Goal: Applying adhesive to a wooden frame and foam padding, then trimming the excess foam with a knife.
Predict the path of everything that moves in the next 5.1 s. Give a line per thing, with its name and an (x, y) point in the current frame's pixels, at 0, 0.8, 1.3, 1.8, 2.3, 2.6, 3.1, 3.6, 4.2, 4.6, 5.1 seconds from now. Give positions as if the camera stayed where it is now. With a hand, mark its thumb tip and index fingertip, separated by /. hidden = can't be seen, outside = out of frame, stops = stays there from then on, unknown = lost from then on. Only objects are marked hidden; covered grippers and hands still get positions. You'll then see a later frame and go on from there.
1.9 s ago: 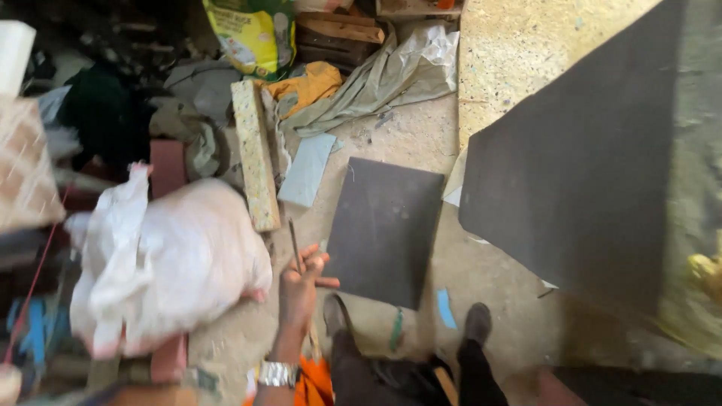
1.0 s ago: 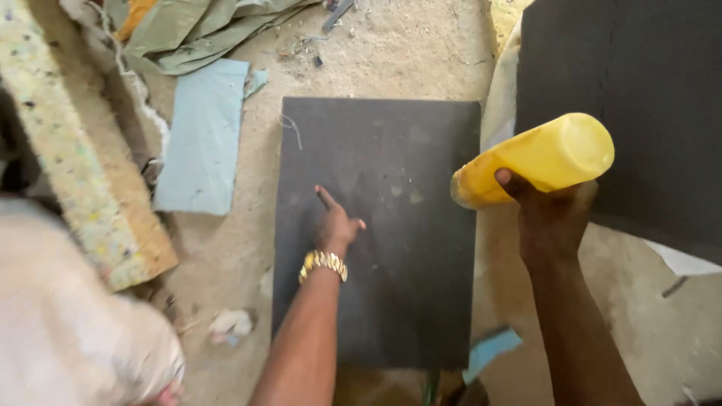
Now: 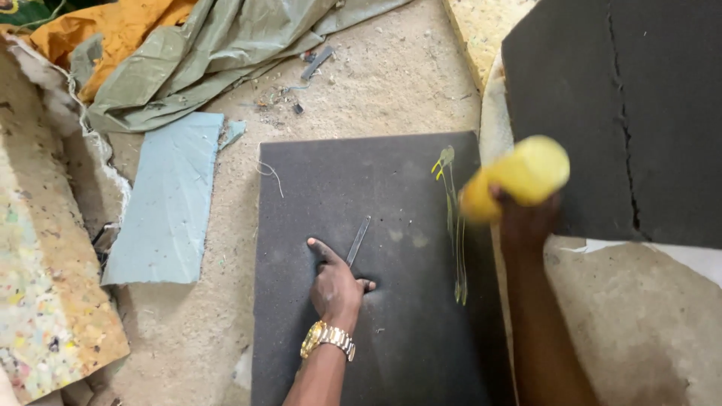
dark grey rectangular foam sheet: (378, 282) (371, 288) (308, 255) (324, 258) (324, 258) (324, 258) (324, 258) (324, 258) (334, 256) (343, 229) (412, 252)
yellow plastic glue bottle: (514, 178) (501, 157) (491, 245) (498, 284) (512, 289) (455, 304) (527, 305) (541, 322) (360, 358) (241, 248) (192, 211)
long thin knife with wrapped handle: (351, 259) (254, 310) (254, 310) (254, 310) (254, 310) (254, 310) (254, 310) (282, 312) (198, 390) (168, 366) (142, 388)
left hand: (373, 286)/(311, 243) (292, 240)/(252, 218) (200, 213)/(172, 213) (255, 268)/(206, 234) (257, 290)/(226, 238) (256, 288)/(224, 238) (254, 286)/(230, 244) (291, 303)/(271, 285) (225, 352)/(217, 341) (255, 353)/(240, 339) (303, 388)/(295, 366)
right hand: (483, 199)/(519, 174) (481, 169)/(513, 149) (462, 252)/(496, 229) (472, 287)/(502, 260) (483, 297)/(504, 276) (439, 318)/(457, 298) (499, 311)/(522, 294) (510, 322)/(532, 309) (349, 360)/(359, 339) (225, 258)/(236, 232) (175, 235)/(177, 199)

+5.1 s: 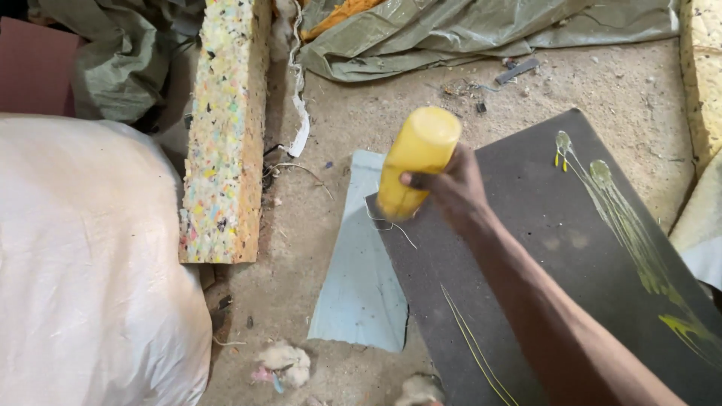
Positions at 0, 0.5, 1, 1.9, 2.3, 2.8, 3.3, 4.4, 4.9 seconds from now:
dark grey rectangular foam sheet: (570, 299) (558, 288) (559, 291) (548, 307) (515, 294) (507, 288) (504, 289) (522, 284) (516, 282)
yellow plastic glue bottle: (417, 161) (406, 191) (461, 281) outside (570, 337) outside outside outside (452, 171)
long thin knife with wrapped handle: (367, 304) (353, 315) (366, 314) (424, 345) (407, 327) (396, 312) (409, 315) (367, 309) (373, 299)
left hand: (408, 379)/(398, 353) (380, 303)/(372, 279) (395, 308)/(399, 303) (422, 316)/(416, 324) (393, 297)/(386, 307) (389, 294)/(382, 302) (391, 294)/(383, 306) (388, 292)/(378, 303) (388, 289)/(380, 304)
right hand: (395, 177)/(406, 145) (390, 210)/(402, 182) (443, 305)/(451, 272) outside/(559, 393) (566, 351)/(571, 328) outside outside outside (438, 190)/(442, 173)

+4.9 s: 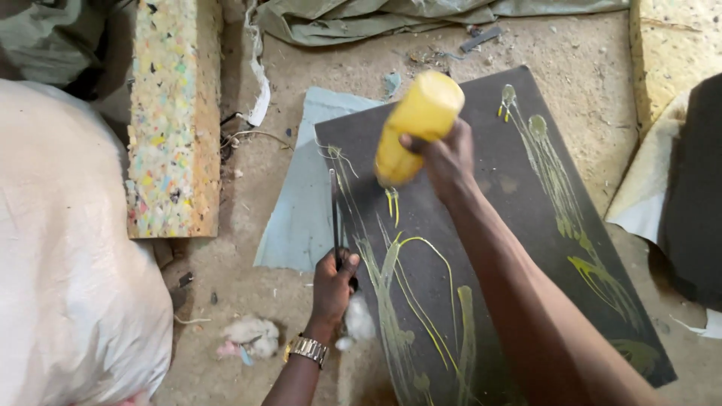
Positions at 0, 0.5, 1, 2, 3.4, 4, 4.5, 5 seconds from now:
dark grey rectangular foam sheet: (479, 242) (490, 245) (478, 242) (460, 243) (468, 241) (469, 241) (476, 241) (478, 243)
yellow plastic glue bottle: (417, 127) (383, 112) (556, 51) (443, 60) (577, 31) (483, 87) (495, 263) (635, 217)
right hand: (404, 147)/(407, 131) (365, 135)/(376, 100) (538, 48)/(547, 36) (432, 67)/(454, 46) (559, 37)/(585, 18) (475, 92)/(486, 78) (496, 264)/(518, 229) (605, 213)/(635, 205)

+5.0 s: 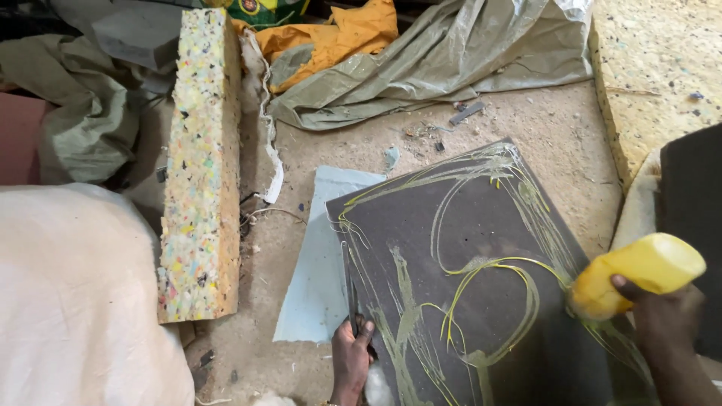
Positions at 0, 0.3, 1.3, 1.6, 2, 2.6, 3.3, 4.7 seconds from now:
dark grey rectangular foam sheet: (491, 307) (489, 305) (489, 296) (488, 294) (489, 301) (486, 314) (486, 317) (483, 320)
yellow plastic glue bottle: (637, 275) (417, 170) (345, 160) (400, 195) (424, 307) (547, 372) (597, 243) outside
right hand: (608, 272)/(636, 263) (416, 181)/(427, 171) (327, 175)/(340, 149) (377, 208)/(383, 181) (412, 315)/(416, 292) (562, 374)/(566, 361) (601, 265)/(613, 240) outside

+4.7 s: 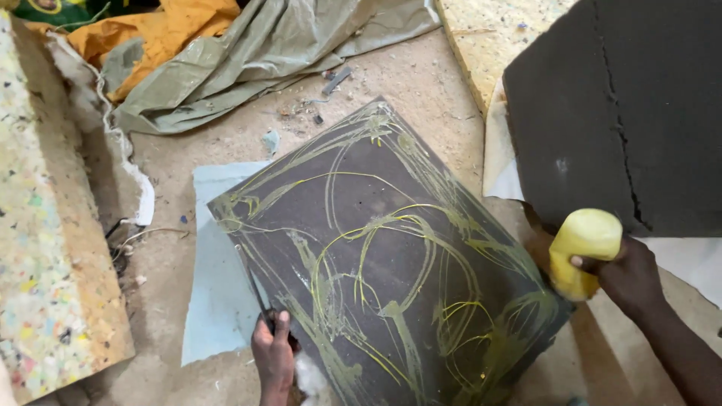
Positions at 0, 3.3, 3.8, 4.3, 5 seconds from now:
yellow plastic glue bottle: (584, 253) hidden (515, 185) stops

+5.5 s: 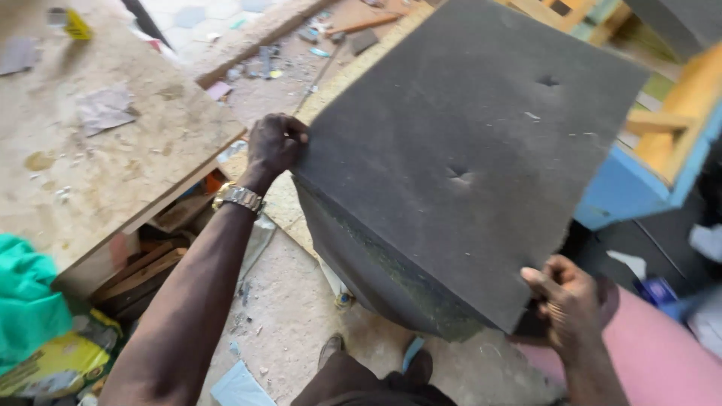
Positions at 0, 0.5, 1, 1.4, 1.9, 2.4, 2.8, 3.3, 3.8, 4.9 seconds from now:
dark grey rectangular foam sheet: (468, 152) (437, 174) (436, 165) (434, 176) (437, 174) (445, 170) (450, 172) (446, 170) (445, 174) (502, 147)
right hand: (530, 270)/(555, 282) (495, 299)/(515, 317) (494, 290)/(508, 306) (493, 298)/(510, 319) (503, 303)/(522, 323) (507, 307)/(527, 328) (512, 309)/(529, 325) (509, 306)/(525, 324) (499, 306)/(514, 325) (600, 197)/(595, 204)

